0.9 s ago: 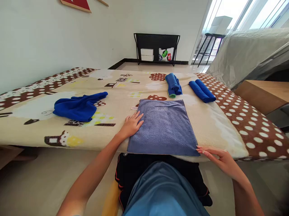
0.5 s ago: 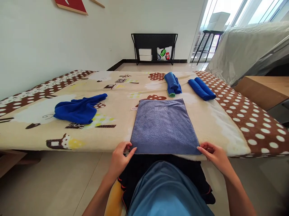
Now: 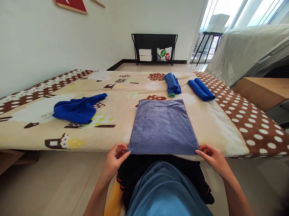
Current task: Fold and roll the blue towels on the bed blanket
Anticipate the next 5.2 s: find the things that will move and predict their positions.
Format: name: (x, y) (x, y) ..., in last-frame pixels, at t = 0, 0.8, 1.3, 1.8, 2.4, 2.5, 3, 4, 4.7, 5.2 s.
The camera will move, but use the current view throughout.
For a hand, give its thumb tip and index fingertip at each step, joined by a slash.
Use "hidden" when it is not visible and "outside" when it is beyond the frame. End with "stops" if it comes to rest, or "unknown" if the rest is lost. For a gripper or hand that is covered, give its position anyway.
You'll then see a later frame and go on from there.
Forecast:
left hand: (131, 152)/(126, 149) (129, 151)/(126, 150) (129, 151)/(125, 148) (126, 152)/(123, 149) (121, 144)/(121, 143) (133, 140)/(134, 135) (148, 134)/(147, 124) (151, 106)/(147, 101) (159, 106)/(160, 101) (156, 106)/(153, 101)
right hand: (197, 151)/(199, 152) (196, 151)/(198, 151) (196, 152)/(197, 152) (201, 155)/(203, 155) (202, 142)/(202, 144) (192, 136)/(191, 135) (175, 132)/(177, 123) (172, 105)/(174, 101) (161, 106)/(159, 102) (168, 106)/(170, 101)

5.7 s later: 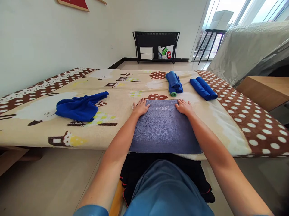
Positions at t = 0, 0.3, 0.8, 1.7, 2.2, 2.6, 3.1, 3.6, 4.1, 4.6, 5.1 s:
left hand: (149, 104)/(147, 99) (162, 110)/(163, 104) (163, 138)/(166, 127) (134, 150)/(140, 145) (130, 147)/(133, 146) (132, 143)/(132, 142) (131, 145)/(135, 144) (135, 144)/(137, 143) (148, 150)/(152, 146) (158, 154)/(167, 148) (155, 153)/(164, 146)
right hand: (175, 103)/(177, 100) (164, 108)/(163, 105) (169, 135)/(164, 126) (198, 151)/(193, 143) (201, 149)/(197, 146) (198, 143)/(197, 141) (200, 146)/(195, 142) (198, 145)/(196, 142) (193, 149)/(189, 144) (189, 153)/(185, 146) (179, 155)/(169, 147)

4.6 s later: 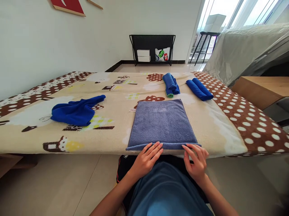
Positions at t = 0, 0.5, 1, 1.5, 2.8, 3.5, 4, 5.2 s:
left hand: (155, 157)/(164, 150) (152, 156)/(161, 148) (130, 151)/(138, 143) (128, 147)/(131, 144) (145, 142)/(151, 135) (147, 139)/(148, 130) (161, 140)/(164, 133) (160, 139)/(164, 131)
right hand: (186, 154)/(182, 148) (176, 156)/(167, 149) (190, 150)/(186, 144) (195, 147)/(192, 142) (177, 141)/(171, 134) (177, 136)/(175, 129) (166, 138)/(163, 134) (167, 138)/(163, 133)

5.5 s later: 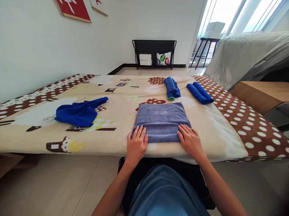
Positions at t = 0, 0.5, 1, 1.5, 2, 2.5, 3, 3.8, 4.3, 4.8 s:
left hand: (147, 136)/(147, 128) (135, 145)/(142, 138) (135, 138)/(140, 137) (157, 140)/(163, 134) (137, 137)/(141, 131) (147, 137)/(149, 130) (159, 138)/(163, 131) (161, 135)/(162, 128) (138, 137)/(140, 130) (135, 138)/(141, 133)
right hand: (179, 133)/(178, 126) (190, 142)/(184, 136) (188, 136)/(184, 136) (167, 141)/(161, 134) (185, 134)/(181, 129) (175, 136)/(175, 129) (165, 138)/(163, 131) (165, 134)/(164, 128) (186, 134)/(186, 128) (189, 136)/(184, 131)

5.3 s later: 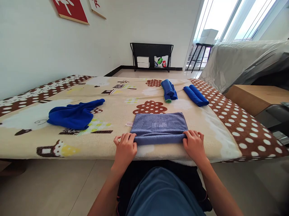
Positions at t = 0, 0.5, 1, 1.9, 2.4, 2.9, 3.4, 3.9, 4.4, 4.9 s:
left hand: (133, 142)/(138, 137) (149, 140)/(150, 134) (161, 143)/(164, 135) (158, 141)/(158, 133) (133, 138)/(135, 133) (139, 141)/(142, 134) (150, 149)/(156, 139) (150, 141)/(151, 132) (135, 125)/(135, 122) (140, 116)/(138, 114)
right hand: (186, 138)/(182, 135) (172, 139)/(171, 133) (163, 140)/(159, 137) (166, 139)/(164, 133) (187, 135)/(187, 130) (188, 134)/(185, 130) (173, 142)/(169, 135) (172, 137)/(170, 131) (183, 121)/(182, 119) (180, 113)/(180, 113)

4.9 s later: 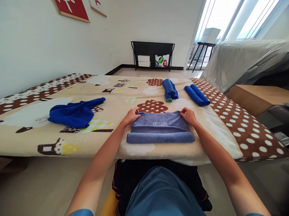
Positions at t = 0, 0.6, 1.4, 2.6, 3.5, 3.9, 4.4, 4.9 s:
left hand: (140, 115)/(139, 114) (139, 111)/(138, 111) (147, 127)/(150, 119) (134, 132)/(137, 127) (142, 135)/(144, 127) (131, 136)/(138, 127) (130, 138)/(134, 138) (155, 141)/(161, 131)
right hand: (181, 113)/(181, 113) (182, 110)/(182, 110) (172, 126)/(170, 117) (180, 129)/(176, 126) (175, 135)/(171, 125) (184, 133)/(179, 126) (186, 135)/(183, 135) (163, 140)/(158, 130)

